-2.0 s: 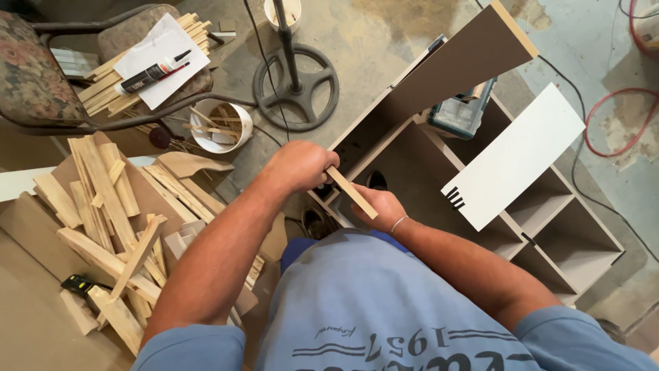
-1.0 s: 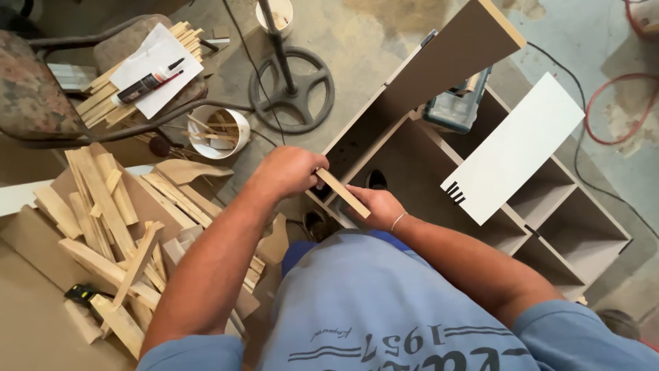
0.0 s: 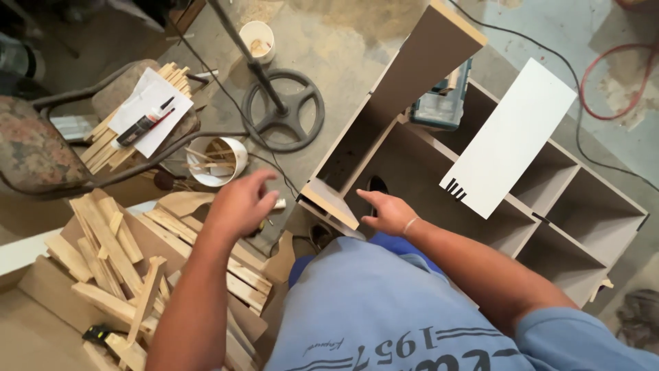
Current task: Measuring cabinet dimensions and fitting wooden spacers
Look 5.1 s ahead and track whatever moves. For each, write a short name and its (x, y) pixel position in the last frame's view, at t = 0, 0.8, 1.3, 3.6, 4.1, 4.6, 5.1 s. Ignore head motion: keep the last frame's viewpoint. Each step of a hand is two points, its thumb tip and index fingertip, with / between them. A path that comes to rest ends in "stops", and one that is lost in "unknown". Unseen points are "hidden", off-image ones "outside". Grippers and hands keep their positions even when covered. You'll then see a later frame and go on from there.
yellow and black tape measure: hidden (320, 296) (307, 319) (304, 241) (349, 242) (376, 232) (378, 228)
left hand: (275, 199)/(275, 181) (328, 314)/(326, 229) (337, 331)/(339, 294) (279, 231)/(290, 232) (341, 234)/(343, 232) (363, 227)/(366, 224) (371, 220)/(376, 219)
right hand: (365, 220)/(359, 191) (328, 324)/(305, 277) (339, 320)/(354, 314) (489, 286)/(452, 265) (434, 272)/(430, 264) (442, 270)/(434, 259) (441, 266)/(434, 261)

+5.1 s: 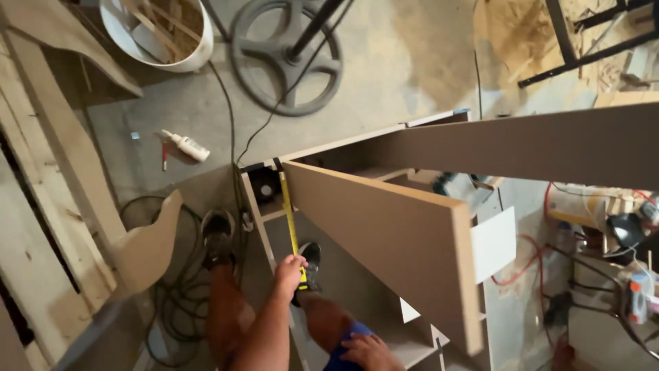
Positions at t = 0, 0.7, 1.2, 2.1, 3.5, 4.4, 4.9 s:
yellow and black tape measure: (303, 277) (309, 266) (308, 263) (291, 278) hidden hidden hidden
left hand: (300, 262)/(306, 264) (305, 251)/(313, 255) (303, 247)/(311, 251) (287, 256)/(295, 264) outside outside outside

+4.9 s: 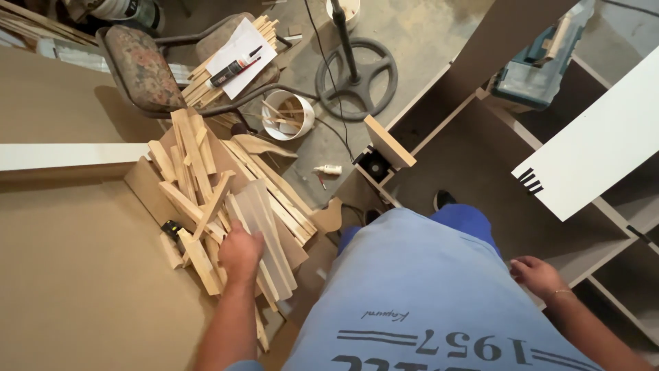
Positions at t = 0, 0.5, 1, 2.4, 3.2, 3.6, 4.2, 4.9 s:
beige wooden spacer strip: (266, 227) (266, 227) (264, 225) (384, 225) (520, 199) (551, 142) (554, 95) (427, 120)
beige wooden spacer strip: (255, 237) (255, 237) (256, 222) (366, 235) (477, 213) (461, 217) (490, 217) (443, 172)
left hand: (256, 233)/(240, 231) (273, 234)/(249, 236) (279, 231)/(260, 237) (354, 265)/(343, 250) (461, 238)/(449, 227) (465, 245)/(449, 235) (490, 233)/(475, 220) (453, 180)/(447, 174)
right hand: (512, 261)/(510, 265) (393, 212)/(393, 207) (366, 219)/(368, 214) (392, 236)/(381, 190) (506, 218)/(504, 201) (568, 135)/(579, 131) (557, 109)/(559, 95) (430, 133)/(427, 124)

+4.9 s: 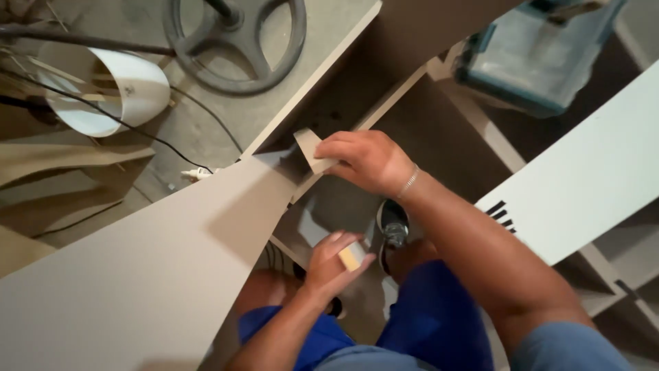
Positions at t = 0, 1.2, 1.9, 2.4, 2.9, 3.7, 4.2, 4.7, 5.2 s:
yellow and black tape measure: hidden hidden hidden hidden hidden hidden hidden (339, 244) (321, 277)
beige wooden spacer strip: (312, 150) (307, 175) (303, 179) (301, 182) (300, 181) (299, 180) (292, 190) stops
beige wooden spacer strip: (352, 256) (367, 226) (357, 218) (351, 220) (348, 224) (346, 223) (331, 214) (341, 226) (362, 202)
left hand: (374, 257)/(364, 241) (356, 244)/(349, 237) (351, 241)/(344, 236) (346, 243)/(339, 236) (346, 246)/(338, 237) (340, 246)/(335, 238) (350, 237)/(340, 229) (359, 253)/(354, 250) (342, 259)/(349, 266)
right hand: (327, 169)/(317, 153) (313, 178)/(305, 168) (301, 173)/(308, 166) (301, 179)/(302, 172) (292, 183)/(298, 175) (289, 173)/(293, 168) (309, 191)/(300, 181) (313, 221)/(313, 201) (374, 109)/(381, 124)

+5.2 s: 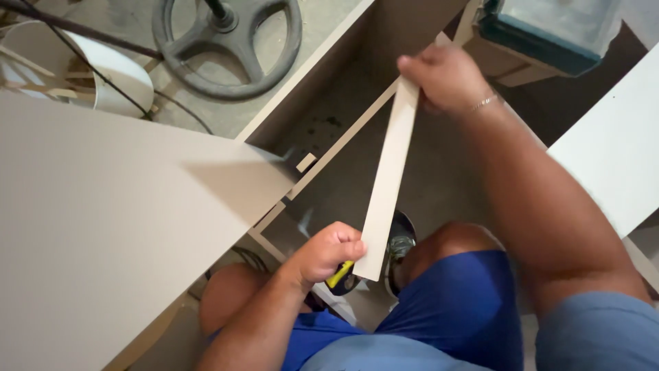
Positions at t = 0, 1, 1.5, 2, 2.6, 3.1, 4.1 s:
yellow and black tape measure: (341, 276) (343, 291) (338, 282) (335, 288) stops
beige wooden spacer strip: (389, 175) (379, 249) (327, 45) (272, 116) stops
left hand: (368, 248)/(374, 262) (366, 229)/(382, 263) (382, 235)/(370, 260) (384, 252)/(367, 270) (380, 252)/(366, 268) stops
right hand: (400, 62)/(407, 83) (399, 267)/(380, 236) (296, 88)/(317, 44) (271, 129)/(285, 115) (265, 125)/(284, 119) stops

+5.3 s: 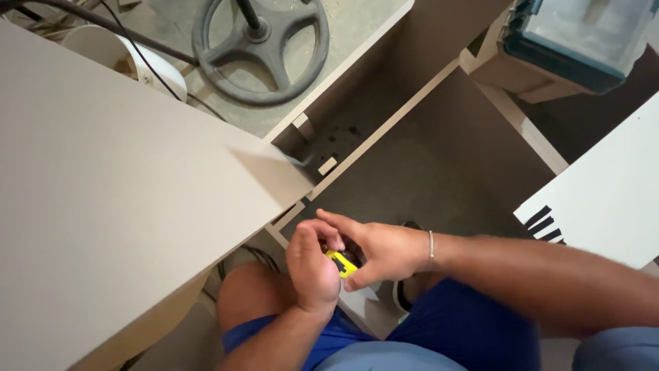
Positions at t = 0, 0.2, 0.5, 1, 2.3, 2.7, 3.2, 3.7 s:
yellow and black tape measure: (343, 263) (348, 252) (363, 233) (406, 212) (393, 160) (391, 159) (405, 146) (398, 152)
left hand: (302, 228)/(334, 239) (321, 224)/(333, 227) (348, 228)/(348, 226) (332, 232)/(328, 230) (361, 182)/(368, 189) (358, 183)/(366, 191) (364, 187)/(369, 194) (375, 195)/(378, 201)
right hand: (351, 288)/(320, 211) (355, 275)/(322, 211) (357, 262)/(351, 230) (379, 208)/(377, 206) (367, 156)/(372, 153) (365, 156)/(369, 153) (383, 142)/(386, 139) (375, 149)/(378, 147)

